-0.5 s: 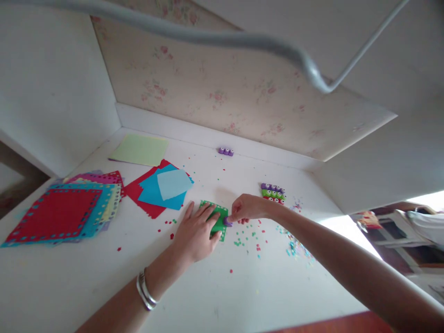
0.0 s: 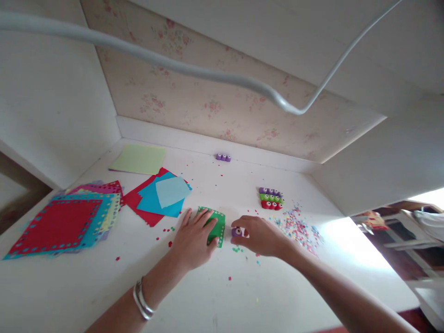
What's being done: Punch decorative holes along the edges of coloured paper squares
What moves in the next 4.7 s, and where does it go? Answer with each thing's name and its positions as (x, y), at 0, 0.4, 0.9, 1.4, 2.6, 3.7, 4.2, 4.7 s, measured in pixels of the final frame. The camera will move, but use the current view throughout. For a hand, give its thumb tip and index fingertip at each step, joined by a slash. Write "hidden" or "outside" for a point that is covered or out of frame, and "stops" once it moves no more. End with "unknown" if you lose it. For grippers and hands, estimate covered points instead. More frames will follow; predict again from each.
purple craft punch: (237, 232) (247, 225) (266, 203) (282, 186) (275, 189) stops
purple craft punch: (228, 158) (228, 158) (228, 158) (228, 158) (232, 166) (233, 219) (231, 220) (230, 222)
left hand: (216, 237)/(219, 221) (215, 235)/(219, 220) (215, 235)/(220, 219) (216, 234)/(220, 219) (203, 229)/(206, 206) (217, 221)/(215, 218) stops
right hand: (234, 233)/(233, 230) (246, 227)/(244, 223) (266, 207)/(262, 201) (285, 188)/(279, 186) (229, 165)/(230, 163) (237, 224)/(233, 215) (235, 225)/(231, 215) (235, 227)/(228, 218)

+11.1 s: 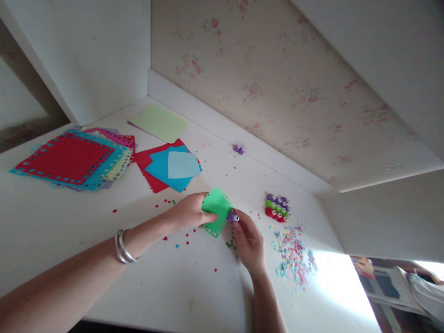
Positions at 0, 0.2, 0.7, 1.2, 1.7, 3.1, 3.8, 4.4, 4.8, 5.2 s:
green paper square: hidden hidden (216, 214) (214, 213) (215, 212) (216, 215) (213, 210) (212, 210) (209, 212) (211, 204)
purple craft punch: (233, 216) (232, 217) (224, 223) (224, 222) (224, 222) (239, 236) (286, 194) (279, 195) stops
purple craft punch: (241, 151) (241, 151) (241, 151) (241, 151) (241, 151) (241, 151) (241, 151) (241, 151) (241, 149) (245, 166)
right hand: (236, 224)/(234, 212) (236, 223)/(233, 215) (234, 217)/(229, 213) (227, 221)/(224, 219) (227, 220)/(228, 221) (239, 239)/(235, 237) (289, 194)/(283, 191) (281, 184)/(273, 177) (238, 154)/(240, 148) (246, 166)/(244, 163)

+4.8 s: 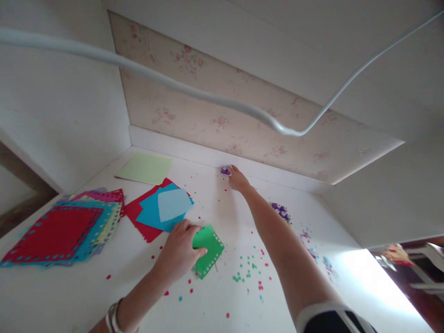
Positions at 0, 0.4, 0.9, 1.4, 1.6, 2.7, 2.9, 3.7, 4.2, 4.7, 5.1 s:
green paper square: (208, 249) (207, 240) (210, 238) (209, 238) (208, 238) (211, 246) stops
purple craft punch: (228, 171) (236, 187) (232, 239) (230, 239) (229, 239) (221, 249) (223, 251) (224, 247) (224, 247) (223, 247) (225, 251)
left hand: (201, 247)/(202, 232) (205, 237)/(204, 234) (211, 235)/(208, 229) (209, 236)/(206, 231) (209, 236)/(206, 231) (211, 247)/(210, 226) (215, 250)/(209, 223) (213, 263)/(213, 242) (213, 264)/(213, 242) (212, 263)/(214, 242) (211, 256)/(212, 239)
right hand: (225, 177)/(226, 172) (236, 188)/(233, 185) (236, 246)/(233, 236) (232, 247)/(230, 236) (232, 247)/(229, 237) (226, 251)/(219, 243) (226, 245)/(220, 241) (225, 243)/(223, 245) (224, 244)/(224, 246) (223, 246)/(230, 248) (225, 249)/(230, 249)

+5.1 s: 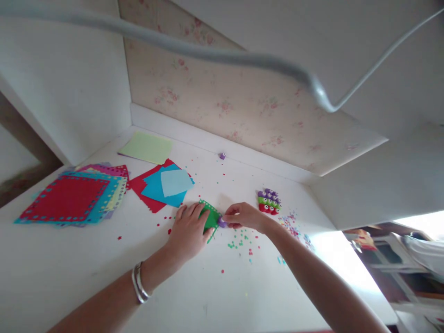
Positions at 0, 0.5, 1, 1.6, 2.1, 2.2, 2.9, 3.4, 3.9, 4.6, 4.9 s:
green paper square: (209, 218) (210, 218) (209, 217) (206, 217) (204, 212) (205, 207) (209, 209) (209, 211) (210, 214) stops
purple craft punch: (223, 222) (234, 230) (270, 182) (264, 187) hidden hidden hidden hidden hidden hidden hidden
purple craft punch: (222, 155) (222, 155) (222, 155) (222, 155) (223, 154) (222, 156) (226, 203) (226, 207) (225, 210) stops
left hand: (210, 225)/(211, 211) (208, 218)/(208, 205) (203, 214)/(205, 201) (199, 215)/(202, 196) (203, 206)/(205, 208) (205, 202)/(205, 205) (211, 203)/(211, 205) (212, 204)/(212, 206) (215, 209)/(215, 210) stops
right hand: (223, 219)/(226, 220) (232, 231)/(230, 228) (272, 184)/(268, 181) (267, 183)/(260, 180) (222, 160)/(220, 154) (219, 158)/(220, 154) (229, 207)/(229, 200) (232, 208)/(230, 204) (228, 213)/(228, 203) stops

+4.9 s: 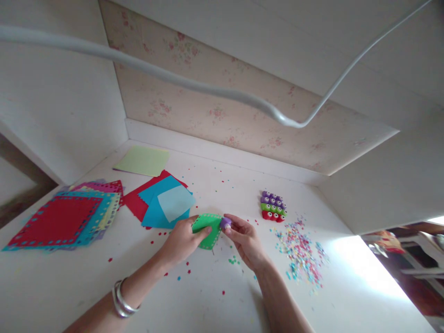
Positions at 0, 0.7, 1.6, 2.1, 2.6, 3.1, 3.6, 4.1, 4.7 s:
green paper square: (207, 230) (208, 231) (209, 233) (205, 227) (203, 222) (210, 224) (210, 224) (209, 224) (214, 228)
purple craft punch: (225, 224) (225, 226) (227, 227) (234, 219) (251, 215) (280, 191) (267, 195) stops
left hand: (212, 226)/(212, 227) (212, 228)/(214, 224) (212, 230)/(215, 223) (209, 220)/(209, 218) (202, 221)/(203, 212) (210, 220)/(207, 215) (208, 217)/(207, 216) (202, 215)/(204, 215) (211, 224)/(208, 233)
right hand: (226, 230)/(226, 216) (225, 231)/(222, 220) (224, 229)/(222, 221) (237, 221)/(233, 214) (252, 214)/(251, 203) (280, 190)/(278, 189) (262, 188)/(262, 185) (229, 214)/(230, 201) (223, 225)/(224, 214)

